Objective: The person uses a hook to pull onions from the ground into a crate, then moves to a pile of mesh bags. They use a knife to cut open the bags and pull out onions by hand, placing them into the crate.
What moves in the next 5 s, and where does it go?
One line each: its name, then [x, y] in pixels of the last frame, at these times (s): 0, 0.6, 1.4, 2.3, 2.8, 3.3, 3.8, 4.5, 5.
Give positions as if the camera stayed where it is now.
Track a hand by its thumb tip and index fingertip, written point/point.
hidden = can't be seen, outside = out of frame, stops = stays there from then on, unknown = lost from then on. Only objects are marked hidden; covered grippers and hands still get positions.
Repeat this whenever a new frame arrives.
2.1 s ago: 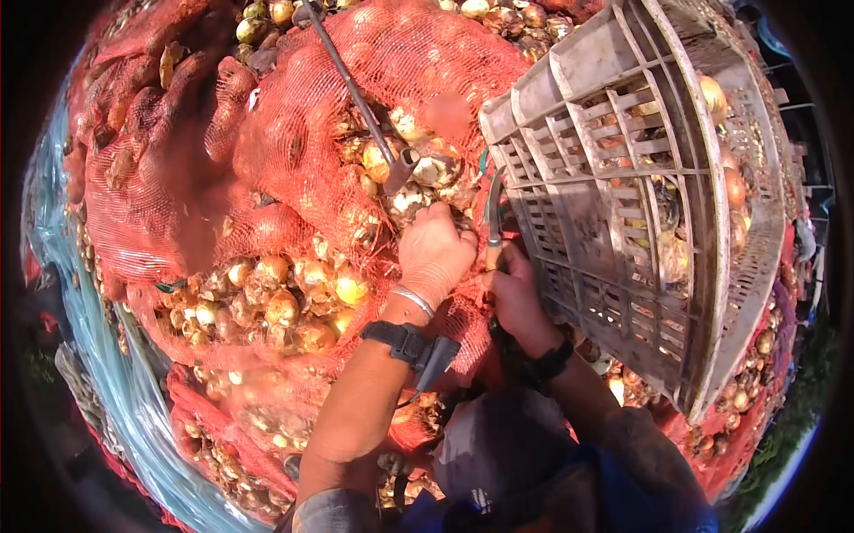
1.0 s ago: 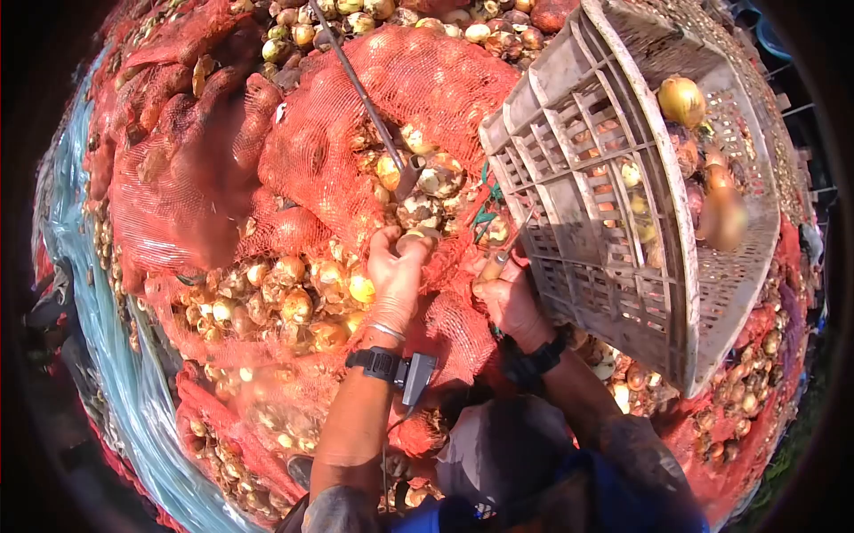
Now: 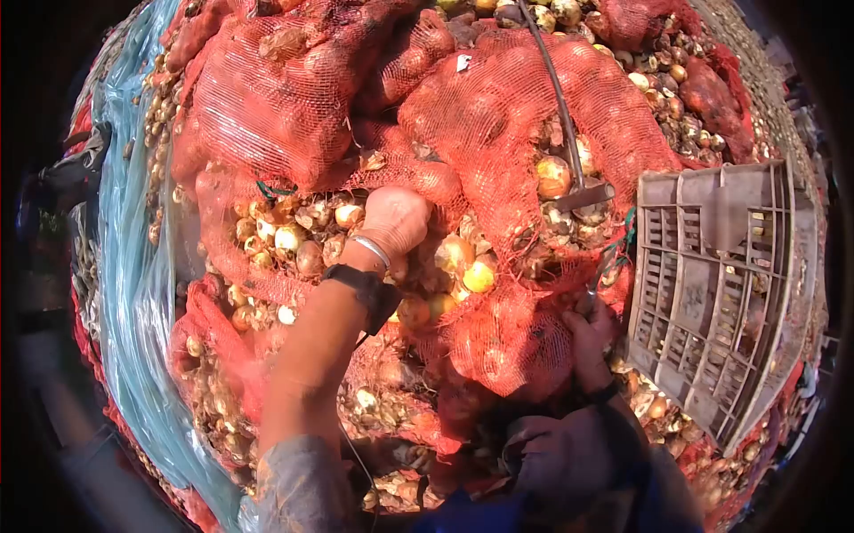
curved knife with wooden handle: [592, 288] [584, 286] [576, 283] [572, 283] [569, 280] [567, 288] stops
golden onion: [454, 255] [454, 255] [454, 255] [437, 258] [436, 257] hidden hidden hidden hidden
golden onion: hidden hidden hidden hidden hidden [433, 268] [410, 229] hidden hidden
large orange onion: hidden hidden hidden hidden hidden hidden [445, 216] [445, 216] [426, 244]
left hand: [406, 221]/[410, 220] [408, 217]/[392, 199] [443, 271]/[429, 251] [422, 259]/[415, 233] [434, 272]/[422, 242] [789, 324]/[824, 221] [418, 212]/[409, 191] [786, 317]/[801, 191] [434, 247]/[428, 232]

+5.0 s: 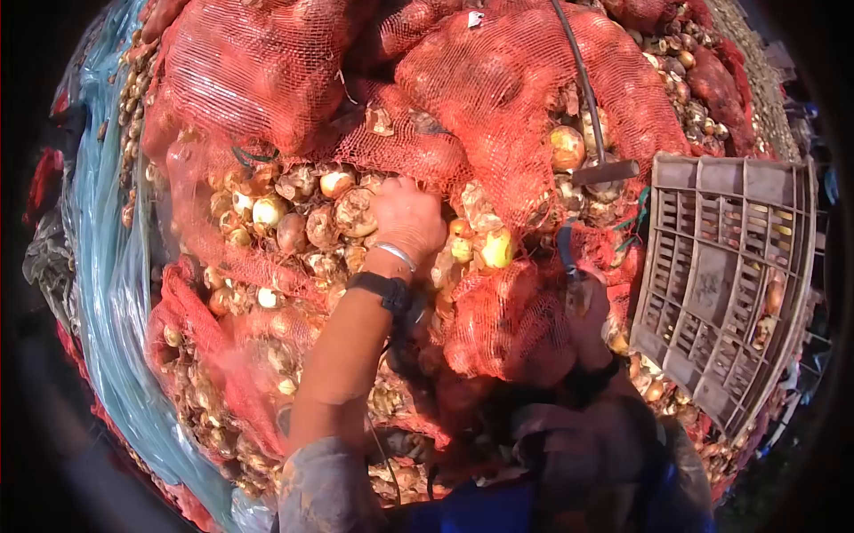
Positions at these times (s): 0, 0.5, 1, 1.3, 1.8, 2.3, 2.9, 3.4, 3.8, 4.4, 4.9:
curved knife with wooden handle: [570, 266] [568, 268] [567, 270] [566, 271] [571, 268] [568, 269] [566, 270] [568, 275] [563, 270] [589, 270] [453, 273]
large orange onion: [424, 216] [423, 234] hidden hidden hidden hidden hidden hidden hidden hidden hidden
yellow-green onion with loose skin: [496, 249] [496, 249] [496, 249] [496, 249] [428, 245] [506, 191] hidden hidden hidden hidden hidden
round tan onion: hidden hidden hidden hidden hidden hidden hidden [438, 247] [416, 196] hidden hidden
red mesh onion bag: [507, 320] [507, 320] [507, 320] [507, 320] [507, 320] [507, 320] [507, 320] [507, 320] [507, 320] [507, 320] [482, 337]
left hand: [434, 220]/[426, 202] [438, 247]/[427, 216] unknown
right hand: [571, 287]/[577, 274] [567, 289]/[581, 273] [560, 299]/[572, 275] [563, 292]/[579, 271] [569, 290]/[576, 279] [564, 290]/[576, 274] [567, 291]/[570, 283] [566, 287]/[578, 266] [565, 289]/[576, 268] [568, 298]/[580, 275] [494, 295]/[492, 272]

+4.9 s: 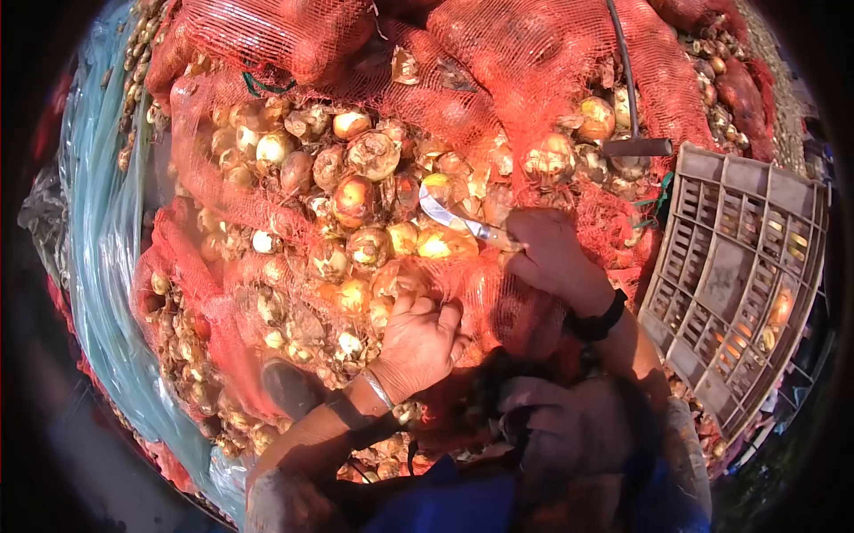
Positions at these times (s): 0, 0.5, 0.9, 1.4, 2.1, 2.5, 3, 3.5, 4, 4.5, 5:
curved knife with wooden handle: [470, 228] [534, 221] [557, 217] [554, 220] [555, 216] [538, 212] [553, 205] [570, 209] [572, 211] [566, 207] [564, 204]
smooth yellow onion: [439, 244] [437, 243] [437, 250] [431, 221] [447, 213] [470, 218] hidden hidden hidden hidden hidden
red mesh onion bag: [494, 300] [506, 301] [506, 294] [506, 298] [531, 317] [517, 321] [518, 314] [518, 308] [524, 297] stops
left hand: [457, 344]/[449, 311] [460, 242]/[450, 233] [441, 271]/[441, 239] [434, 237]/[433, 199] [451, 223]/[453, 207] [475, 243]/[485, 234] unknown
right hand: [511, 256]/[511, 232] [533, 271]/[542, 247] [544, 264]/[545, 245] [547, 262]/[554, 245] [553, 264]/[562, 243] [538, 260]/[548, 236] [552, 251]/[558, 236] [556, 254]/[551, 234] [554, 250]/[552, 229] stops

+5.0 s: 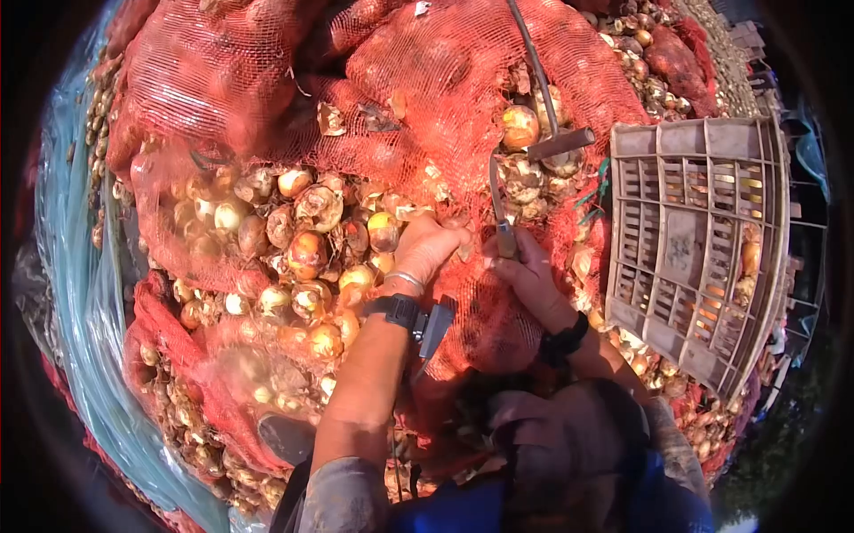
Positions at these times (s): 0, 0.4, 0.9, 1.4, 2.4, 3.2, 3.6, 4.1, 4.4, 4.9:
curved knife with wooden handle: [500, 217] [505, 215] [502, 199] [506, 216] stops
golden onion: hidden hidden [426, 260] [424, 253] [815, 333] hidden hidden hidden hidden hidden
dirty grey-brown onion: hidden hidden hidden hidden hidden [321, 263] [478, 152] hidden hidden hidden
red mesh onion bag: [483, 317] [484, 314] [482, 316] [481, 318] [443, 297] [465, 318] [473, 323] [475, 318] [473, 313] [475, 310]

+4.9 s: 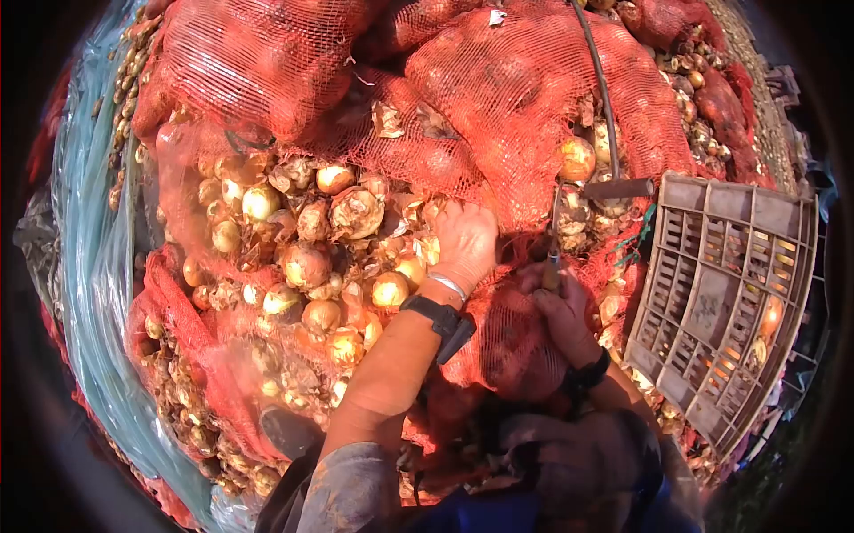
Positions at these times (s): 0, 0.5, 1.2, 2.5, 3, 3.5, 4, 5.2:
curved knife with wooden handle: [554, 249] [553, 250] [555, 252] [542, 248] [540, 248] [539, 250] [534, 247] [525, 245]
red mesh onion bag: [507, 340] [503, 345] [509, 343] [485, 326] [494, 324] [490, 324] [496, 322] [499, 326]
left hand: [485, 239]/[480, 223] [454, 261]/[434, 237] [467, 220]/[457, 203] [445, 247]/[443, 223] [438, 169]/[422, 163] [433, 174]/[427, 169] [447, 183]/[433, 162] [482, 203]/[464, 171]

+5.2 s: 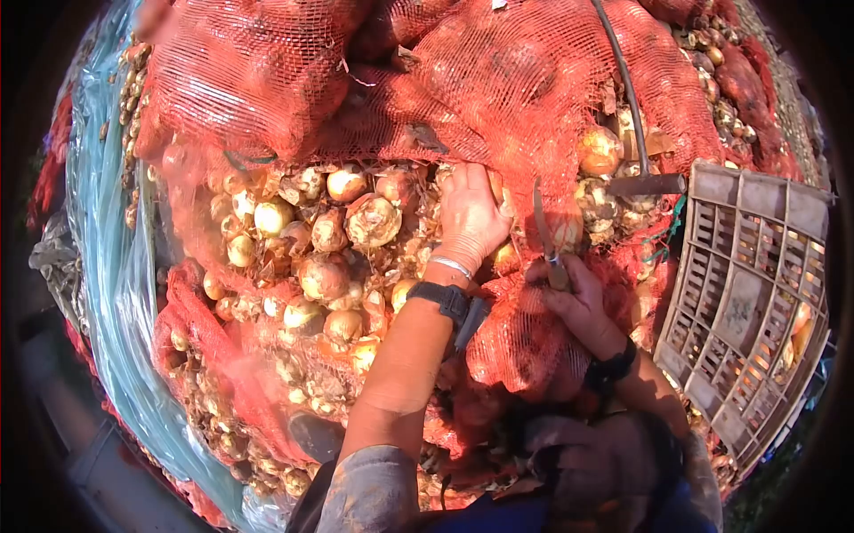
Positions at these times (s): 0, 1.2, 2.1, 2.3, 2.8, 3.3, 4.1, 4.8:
pinkish orange onion: [396, 188] [396, 188] [405, 208] [407, 191] hidden hidden hidden hidden
golden onion: hidden hidden hidden hidden hidden [408, 305] [404, 324] hidden
red mesh onion bag: [523, 336] [508, 345] [503, 336] [504, 343] [512, 349] [505, 346] [504, 337] [491, 313]
left hand: [502, 202]/[480, 169] [401, 230]/[389, 214] [407, 225]/[403, 184] [470, 239]/[391, 140] [459, 221]/[453, 204] [245, 328]/[238, 304] [416, 339]/[406, 293] [714, 288]/[705, 173]

